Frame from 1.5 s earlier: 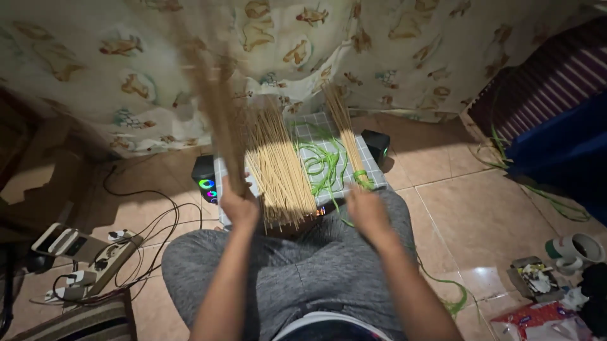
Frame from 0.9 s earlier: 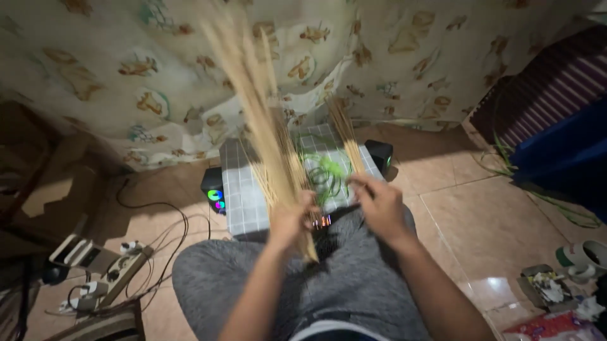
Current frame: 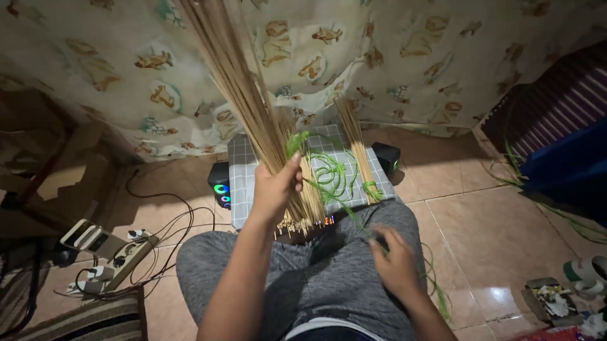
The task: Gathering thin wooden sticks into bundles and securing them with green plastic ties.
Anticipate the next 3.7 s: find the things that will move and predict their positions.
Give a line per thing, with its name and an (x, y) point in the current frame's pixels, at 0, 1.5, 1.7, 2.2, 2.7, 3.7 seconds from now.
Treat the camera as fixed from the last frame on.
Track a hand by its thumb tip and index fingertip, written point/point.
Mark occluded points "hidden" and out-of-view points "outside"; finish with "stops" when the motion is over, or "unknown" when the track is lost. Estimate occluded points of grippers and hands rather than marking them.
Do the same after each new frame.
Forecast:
bundle of thin wooden sticks: (251, 109) (238, 154) (233, 151) (254, 154) (212, 217) (220, 233)
green plastic tie: (349, 212) (410, 253) (410, 257) (413, 245) (403, 235) (376, 207)
left hand: (297, 157)/(299, 159) (318, 202)/(318, 215) (310, 200)/(310, 215) (292, 197)/(245, 186) (309, 245)/(304, 239) (308, 228)/(309, 211)
right hand: (373, 243)/(373, 230) (307, 251)/(314, 247) (305, 253)/(310, 250) (335, 233)/(335, 222) (346, 236)/(338, 216) (331, 198)/(329, 170)

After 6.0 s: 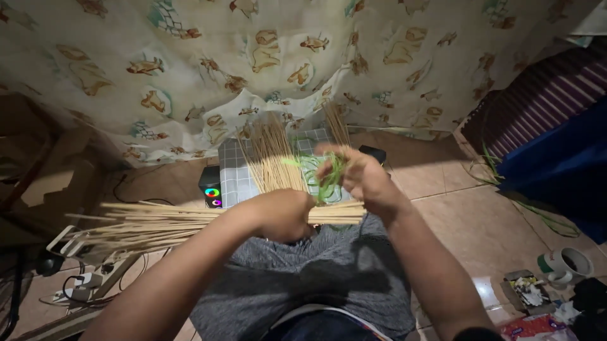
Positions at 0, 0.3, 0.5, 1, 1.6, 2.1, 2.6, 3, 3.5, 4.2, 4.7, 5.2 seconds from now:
bundle of thin wooden sticks: (209, 223) (155, 183) (151, 158) (169, 189) (166, 187) (169, 198) (171, 201) (176, 209) (173, 210) (204, 228) (280, 258) (293, 262)
green plastic tie: (329, 173) (317, 175) (319, 176) (317, 189) (327, 200) (336, 209) (340, 210) (311, 179) (305, 180) (323, 222) (311, 203) (312, 201)
left hand: (308, 233)/(302, 224) (278, 170)/(276, 173) (277, 160)/(277, 167) (285, 182)/(279, 188) (287, 191)/(287, 201) (297, 199)/(299, 204) (296, 200)/(292, 204) (274, 175)/(273, 165) (277, 178)/(280, 166) (303, 223)/(303, 220) (304, 182)/(321, 206) (313, 185)/(314, 191)
right hand: (340, 169)/(320, 161) (323, 222)/(315, 201) (346, 207)/(341, 204) (327, 246)/(324, 241) (349, 238)/(341, 237) (352, 226)/(347, 221) (372, 224)/(362, 214) (326, 258)/(328, 265) (316, 216)/(306, 210) (329, 204)/(333, 210) (320, 220)/(325, 230) (312, 210)/(317, 221)

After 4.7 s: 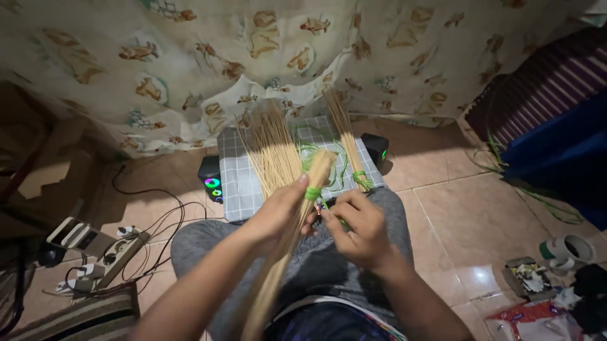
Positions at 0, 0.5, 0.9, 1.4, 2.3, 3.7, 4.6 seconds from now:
bundle of thin wooden sticks: (283, 248) (295, 253) (296, 248) (297, 252) (296, 241) (295, 236) (295, 229)
green plastic tie: (313, 194) (315, 192) (311, 187) (300, 188) (329, 190) (333, 182) (329, 180)
left hand: (307, 172)/(323, 197) (315, 176)/(316, 182) (304, 180)/(306, 187) (314, 188)/(309, 188) (305, 181)/(307, 183) (303, 172)/(308, 173) (306, 178)/(313, 178)
right hand: (322, 210)/(328, 220) (315, 200)/(320, 211) (327, 193)/(321, 188) (307, 185)/(305, 180) (313, 193)/(314, 189) (325, 186)/(325, 188) (328, 189)/(316, 185)

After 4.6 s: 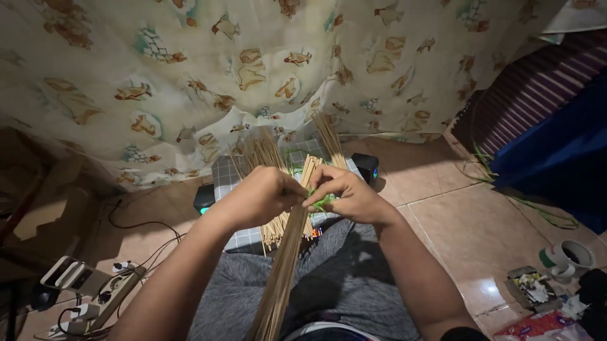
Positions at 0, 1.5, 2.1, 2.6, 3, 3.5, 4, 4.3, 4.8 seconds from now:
green plastic tie: (318, 200) (313, 181) (308, 181) (320, 181) (308, 185) (307, 188) (307, 186) (305, 194) (299, 198)
left hand: (294, 200)/(302, 199) (300, 186)/(306, 183) (306, 194)/(304, 185) (307, 180)/(308, 185) (300, 196)/(303, 188) (300, 191)/(310, 195) (304, 187)/(308, 188) (289, 181)/(296, 184) (280, 181)/(286, 183)
right hand: (318, 208)/(306, 205) (311, 172)/(311, 178) (306, 172)/(313, 183) (314, 173)/(317, 176) (314, 188)/(325, 152) (316, 195)/(309, 186) (317, 187)/(311, 188) (322, 189)/(317, 203) (320, 204)/(321, 217)

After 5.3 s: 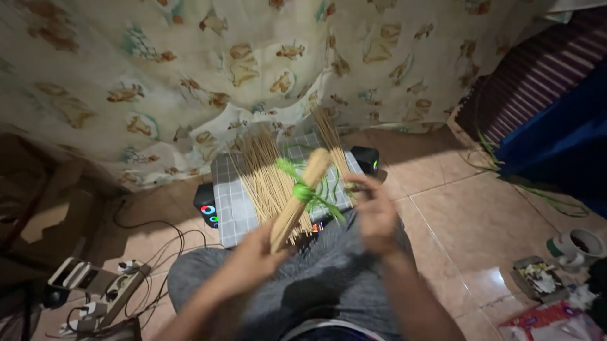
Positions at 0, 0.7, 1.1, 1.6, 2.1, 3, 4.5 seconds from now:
bundle of thin wooden sticks: (287, 220) (337, 154) (362, 146) (340, 147) (338, 151) (338, 155) (342, 155)
green plastic tie: (303, 192) (389, 211) (374, 202) (360, 193) (348, 186) (350, 184) (354, 183)
left hand: (289, 256)/(294, 233) (262, 213)/(249, 191) (232, 225)/(222, 217) (240, 229)/(232, 224) (238, 228)/(230, 224) (244, 223)/(232, 220) (277, 205)/(261, 194)
right hand: (360, 209)/(353, 180) (376, 212)/(378, 190) (374, 181)/(378, 171) (347, 173)/(349, 163) (338, 189)/(351, 167) (346, 178)/(356, 166) (284, 231)/(287, 215)

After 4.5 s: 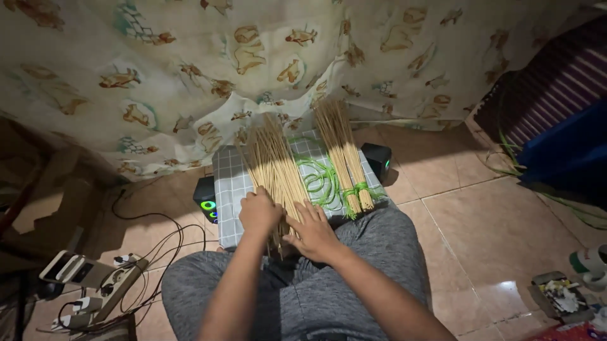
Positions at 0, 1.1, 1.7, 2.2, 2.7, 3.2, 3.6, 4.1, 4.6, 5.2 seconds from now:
bundle of thin wooden sticks: (262, 185) (261, 178) (261, 187) (256, 178) (251, 181) (257, 200) (258, 203) (259, 203) (259, 200) (232, 114)
left hand: (277, 208)/(261, 195) (269, 205)/(261, 195) (268, 208)/(257, 194) (259, 196)/(246, 184) (256, 201)/(242, 194) (267, 205)/(269, 212) (265, 207)/(272, 213) (264, 206)/(275, 213) (275, 204)/(270, 211) (261, 176)/(255, 180)
right hand: (283, 238)/(287, 219) (285, 235)/(286, 219) (285, 235)/(284, 218) (286, 235)/(286, 220) (285, 234)/(285, 219) (285, 234)/(285, 215) (282, 240)/(283, 216) (298, 221)/(301, 213) (307, 224)/(306, 213) (327, 213)/(323, 203)

